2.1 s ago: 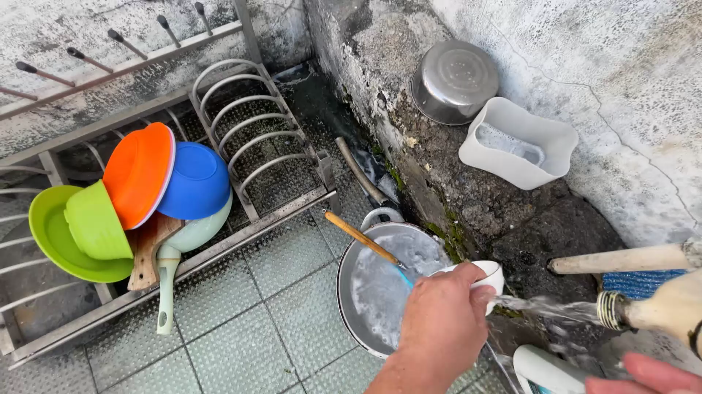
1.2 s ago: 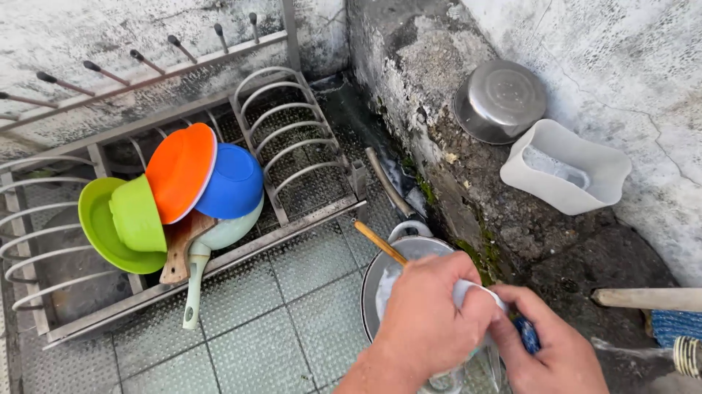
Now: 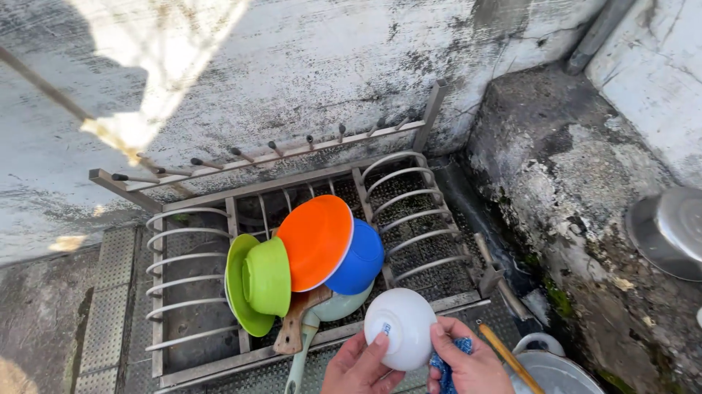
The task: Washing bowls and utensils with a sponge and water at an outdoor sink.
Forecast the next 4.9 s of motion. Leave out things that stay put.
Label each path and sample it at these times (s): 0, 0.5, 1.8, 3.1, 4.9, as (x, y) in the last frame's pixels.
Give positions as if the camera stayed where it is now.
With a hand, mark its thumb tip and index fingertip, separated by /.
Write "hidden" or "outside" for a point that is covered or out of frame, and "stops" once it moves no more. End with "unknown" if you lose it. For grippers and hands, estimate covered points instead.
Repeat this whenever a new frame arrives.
small white bowl: (400, 328) (299, 330) (255, 308) (250, 308) (441, 365)
blue knitted sponge: (450, 363) (366, 366) (324, 309) (323, 310) hidden
left hand: (381, 337)/(381, 330) (298, 334)/(308, 336) (306, 291)/(293, 321) (293, 287)/(292, 317) outside
right hand: (434, 326)/(427, 329) (361, 328)/(358, 318) (329, 286)/(327, 282) (333, 285)/(331, 279) unknown

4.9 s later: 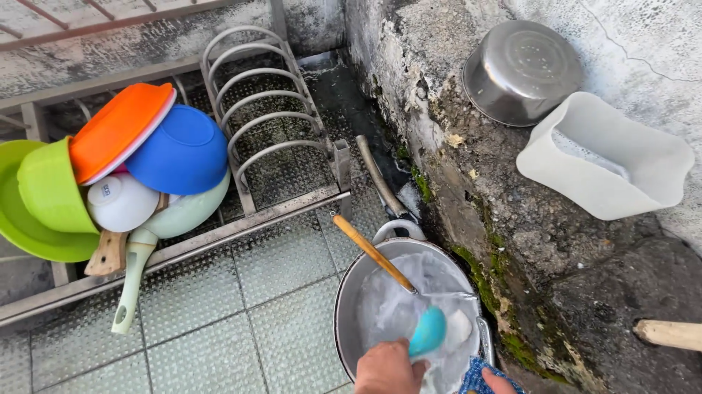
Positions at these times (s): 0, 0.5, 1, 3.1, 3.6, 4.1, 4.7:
turquoise plastic rice spoon: (427, 333) (412, 325) (403, 328) (569, 356) (568, 373) (533, 377) (500, 381)
left hand: (414, 365)/(403, 354) (391, 347)/(385, 341) (385, 361)/(375, 347) (583, 370)/(562, 363) (552, 339)/(545, 380) outside/(541, 380) (494, 317)/(493, 331)

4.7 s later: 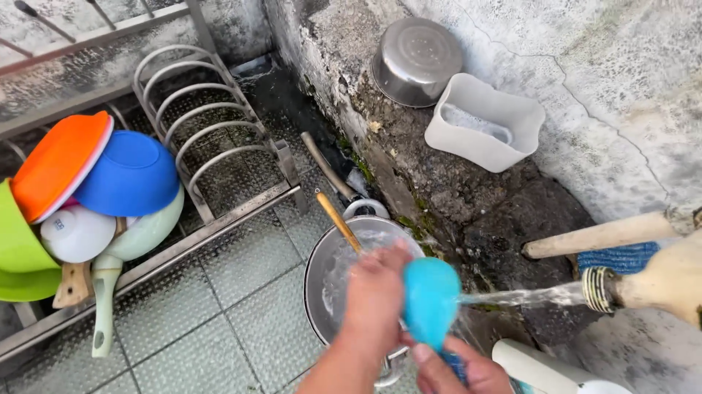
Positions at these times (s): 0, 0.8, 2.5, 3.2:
blue knitted sponge: (454, 367) (467, 352) (500, 325) (521, 307)
turquoise plastic rice spoon: (430, 303) (443, 295) (443, 275) (455, 283)
left hand: (412, 256)/(419, 268) (430, 282)/(425, 277) (429, 281)/(434, 287) (467, 318)/(455, 341)
right hand: (428, 352)/(423, 334) (441, 340)/(446, 361) (457, 313)/(487, 282) (486, 269)/(512, 289)

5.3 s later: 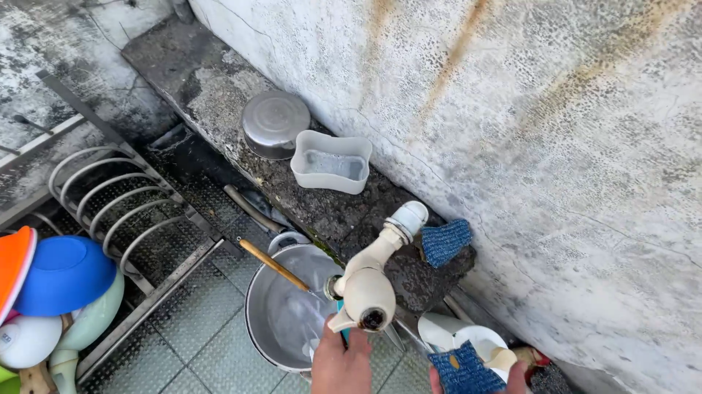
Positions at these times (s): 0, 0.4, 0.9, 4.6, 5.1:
blue knitted sponge: (465, 370) (458, 352) (468, 346) hidden hidden
turquoise plastic rice spoon: (342, 320) (410, 319) (461, 308) hidden hidden
left hand: (357, 328)/(346, 315) (394, 330)/(392, 350) (456, 318)/(448, 334) unknown
right hand: (522, 360)/(479, 343) (519, 359)/(474, 336) (519, 346)/(481, 326) unknown

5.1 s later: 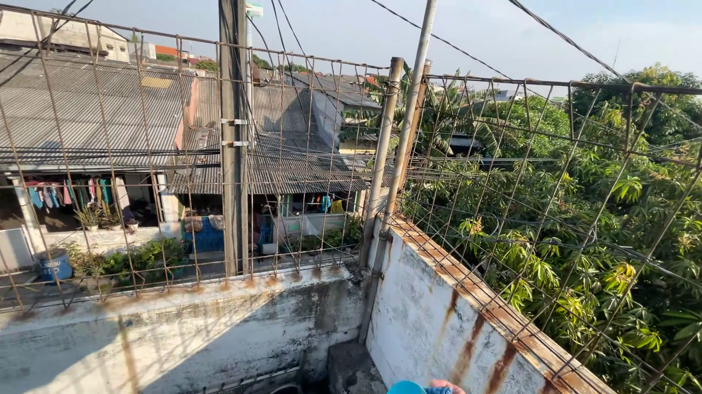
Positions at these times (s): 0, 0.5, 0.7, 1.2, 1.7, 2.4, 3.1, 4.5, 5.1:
blue knitted sponge: hidden hidden hidden hidden outside outside outside (392, 382) hidden
turquoise plastic rice spoon: hidden outside (408, 374) (390, 379) outside outside outside outside outside
right hand: (455, 376)/(447, 376) (439, 347)/(428, 376) (419, 349)/(404, 354) (385, 388)/(384, 393) (423, 366)/(409, 379) (388, 386)/(385, 390) (414, 389)/(412, 384) (406, 369)/(376, 360) (388, 381)/outside

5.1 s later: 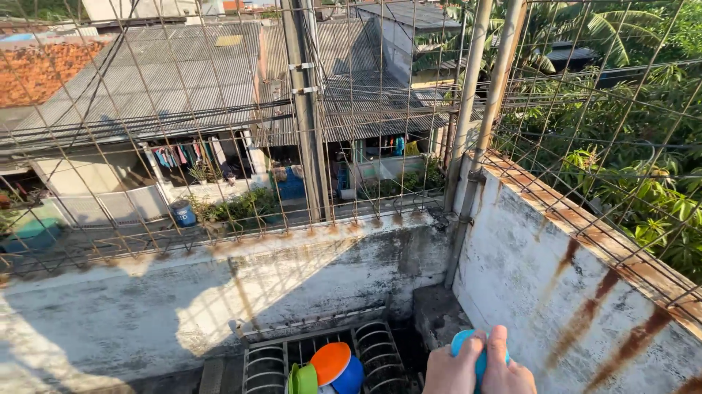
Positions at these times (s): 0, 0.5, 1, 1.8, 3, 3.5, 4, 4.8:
blue knitted sponge: hidden hidden (483, 333) hidden outside outside outside hidden
turquoise plastic rice spoon: (474, 352) (460, 332) (467, 328) hidden outside outside outside outside
left hand: (476, 337)/(480, 354) (471, 314)/(470, 320) (469, 310)/(469, 310) (406, 296)/(436, 319) outside/(461, 393) outside outside outside
right hand: (490, 332)/(477, 356) (477, 340)/(463, 377) (485, 348)/(484, 320) (445, 357)/(444, 326) outside outside outside outside

